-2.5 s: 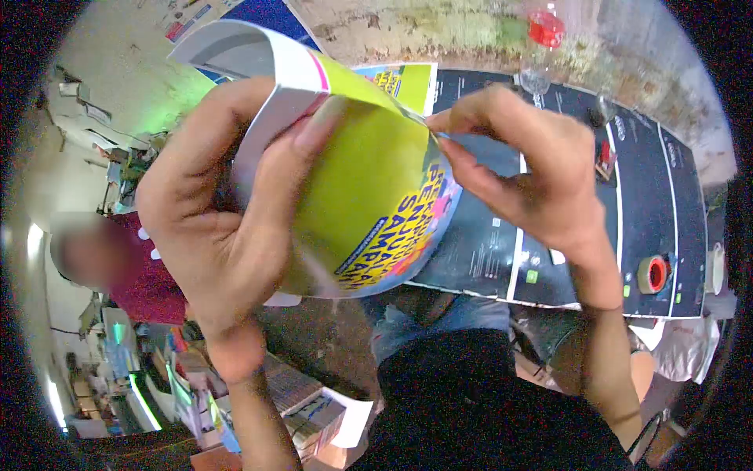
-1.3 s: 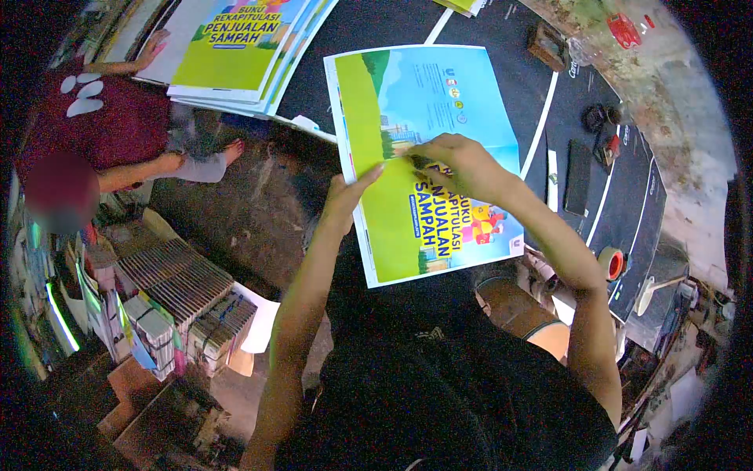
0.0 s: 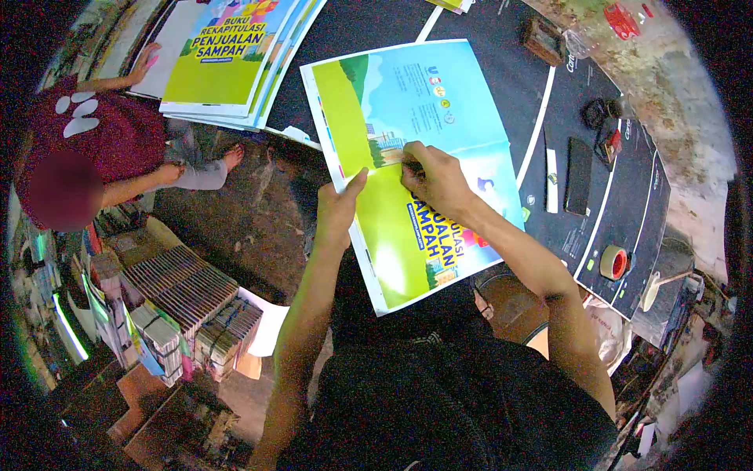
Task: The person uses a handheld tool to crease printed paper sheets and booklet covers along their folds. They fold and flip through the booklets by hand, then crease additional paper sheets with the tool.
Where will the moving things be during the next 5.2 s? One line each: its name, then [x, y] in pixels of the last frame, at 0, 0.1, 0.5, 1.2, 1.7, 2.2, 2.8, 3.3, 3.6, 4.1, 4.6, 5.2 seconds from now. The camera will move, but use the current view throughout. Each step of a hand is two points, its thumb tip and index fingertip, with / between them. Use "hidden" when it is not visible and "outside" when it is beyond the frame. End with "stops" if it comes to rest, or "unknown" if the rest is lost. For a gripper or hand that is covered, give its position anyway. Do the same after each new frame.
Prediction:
green and blue printed booklet: [414, 168] [415, 167] [415, 165] [438, 166] [433, 158] [431, 152] [430, 152] [427, 154] [431, 156] [425, 152] stops
left hand: [366, 173]/[368, 173] [366, 175]/[367, 176] [366, 176]/[368, 176] [379, 177]/[373, 173] [374, 174]/[372, 174] [376, 176]/[374, 177] [376, 174]/[372, 172] [367, 174]/[364, 172] [368, 167]/[362, 162] [362, 154]/[361, 159] [362, 153]/[358, 159] [359, 149]/[325, 131]
right hand: [406, 171]/[408, 155] [404, 172]/[406, 157] [409, 171]/[408, 154] [414, 171]/[416, 166] [410, 168]/[404, 161] [421, 167]/[413, 156] [416, 172]/[402, 162] [547, 36]/[553, 36] [555, 41]/[561, 40] [479, 152]/[462, 133] [471, 158]/[458, 140] [475, 153]/[470, 134]

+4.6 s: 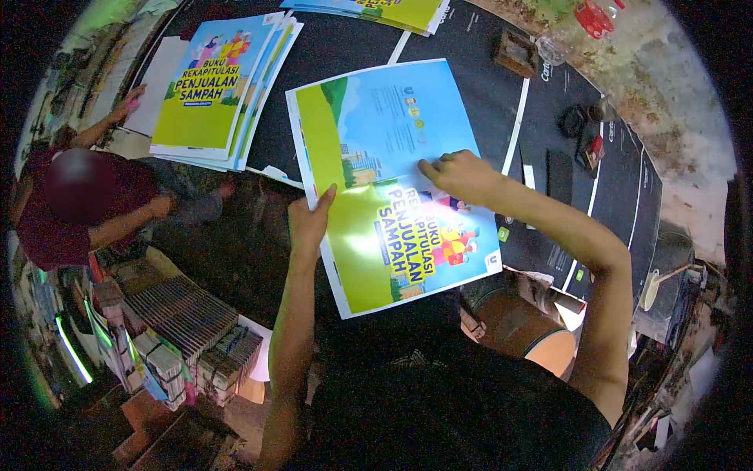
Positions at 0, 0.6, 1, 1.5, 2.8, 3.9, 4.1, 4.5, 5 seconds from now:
white-handled knife: [528, 177] [528, 177] [528, 177] [528, 177] [513, 170] [450, 197] [449, 196] [446, 195] [487, 163]
left hand: [334, 188]/[333, 193] [330, 185]/[298, 170] [438, 194]/[404, 150] [436, 192]/[402, 150] [435, 193]/[407, 151] [435, 195]/[413, 153] stops
right hand: [440, 183]/[426, 167] [444, 179]/[437, 160] [433, 183]/[436, 162] [445, 183]/[429, 162] [505, 171]/[506, 142] [451, 204]/[440, 175] [450, 203]/[439, 175] [450, 201]/[438, 175] [487, 157]/[494, 131]

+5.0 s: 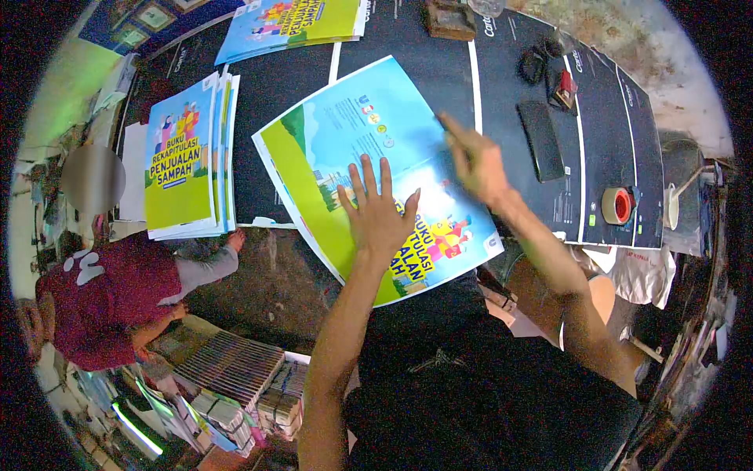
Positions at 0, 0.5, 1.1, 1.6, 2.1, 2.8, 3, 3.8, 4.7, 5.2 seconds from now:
green and blue printed booklet: [376, 183] [376, 185] [372, 178] [371, 183] [362, 220] [527, 96] outside [267, 17] stops
white-handled knife: [456, 144] [498, 153] stops
left hand: [416, 194]/[381, 160] [379, 214]/[319, 195] [333, 217]/[285, 214] [318, 245]/[311, 228] [270, 263]/[259, 236] [433, 175]/[404, 161] outside [253, 24]/[260, 30] [229, 256]/[246, 253] [162, 167]/[141, 180]
right hand: [450, 141]/[447, 112] [401, 177]/[408, 158] [474, 15]/[471, 14] [473, 58]/[471, 58] [478, 152]/[455, 160] unknown

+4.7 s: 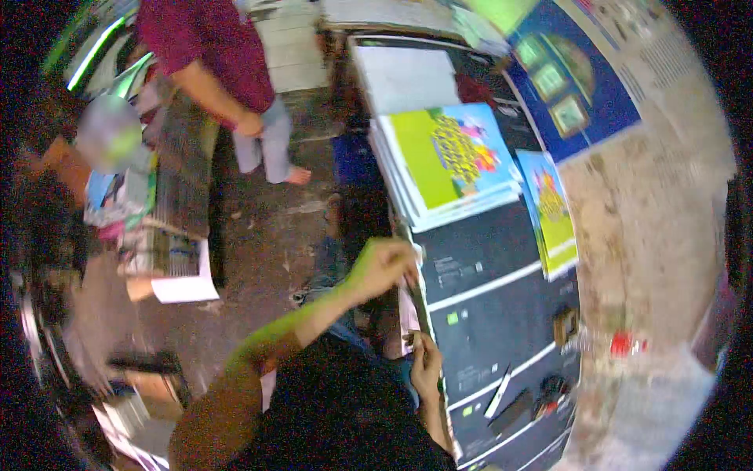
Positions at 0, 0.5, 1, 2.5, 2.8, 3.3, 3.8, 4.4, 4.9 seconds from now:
green and blue printed booklet: [449, 153] [444, 145] [560, 235] [499, 333] [501, 340] [506, 341] [551, 378] [545, 320] [491, 296]
left hand: [417, 254]/[417, 267] [442, 131]/[426, 103] [498, 218]/[491, 182] [512, 323]/[548, 294] [508, 328]/[547, 297] [501, 341]/[524, 323] [650, 291]/[617, 274] unknown
right hand: [419, 340]/[410, 336] [434, 373]/[430, 380] [560, 308]/[580, 290] [483, 387]/[489, 374] [495, 380]/[492, 373] [509, 368]/[514, 360] [502, 424]/[534, 368] [531, 357]/[522, 351] [487, 349]/[527, 343]

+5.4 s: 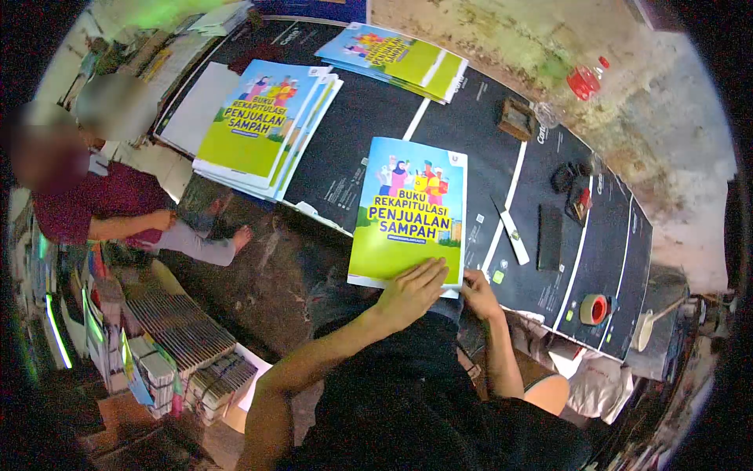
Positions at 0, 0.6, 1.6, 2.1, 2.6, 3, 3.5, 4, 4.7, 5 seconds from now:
green and blue printed booklet: [409, 218] [416, 218] [378, 197] [379, 200] [388, 192] [426, 204] [383, 198] [381, 198] [375, 194] [374, 194]
left hand: [438, 291]/[444, 273] [448, 294]/[450, 263] [292, 243]/[296, 241] [293, 247]/[297, 245] [373, 245]/[362, 233] [451, 268]/[450, 257] [295, 256]/[297, 261] [272, 251]/[280, 258] [280, 240]/[289, 240] [289, 243]/[292, 238]
right hand: [451, 286]/[447, 274] [455, 264]/[441, 267] [471, 234]/[464, 246] [471, 233]/[463, 248] [470, 232]/[463, 245] [466, 246]/[464, 246] [471, 235]/[464, 247] [468, 232]/[461, 245] [475, 235]/[472, 251] [473, 234]/[471, 254]

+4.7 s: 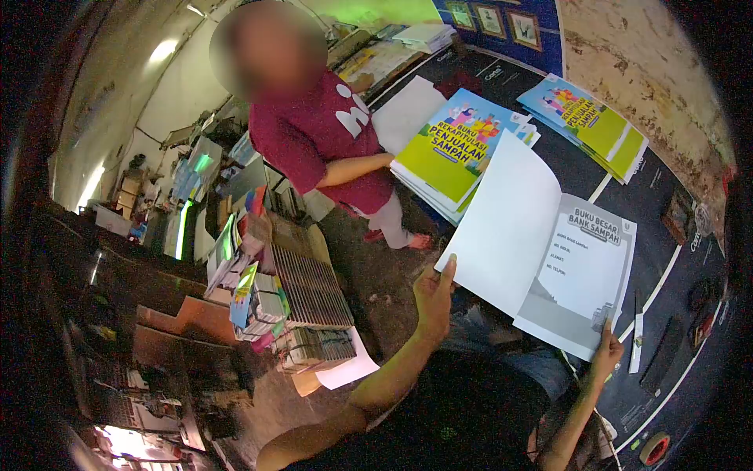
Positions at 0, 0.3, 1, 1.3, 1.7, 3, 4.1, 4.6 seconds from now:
left hand: [453, 261]/[459, 264] [458, 266]/[461, 263] [514, 305]/[510, 290] [514, 302]/[508, 288] [510, 295]/[506, 287] [443, 248]/[445, 244] [466, 261]/[462, 254] [475, 263]/[471, 254]
right hand: [607, 327]/[598, 341] [606, 325]/[596, 343] [598, 331]/[594, 340] [598, 338]/[601, 335] [598, 333]/[597, 331] [594, 331]/[585, 336] [597, 325]/[587, 327] [597, 325]/[587, 327]

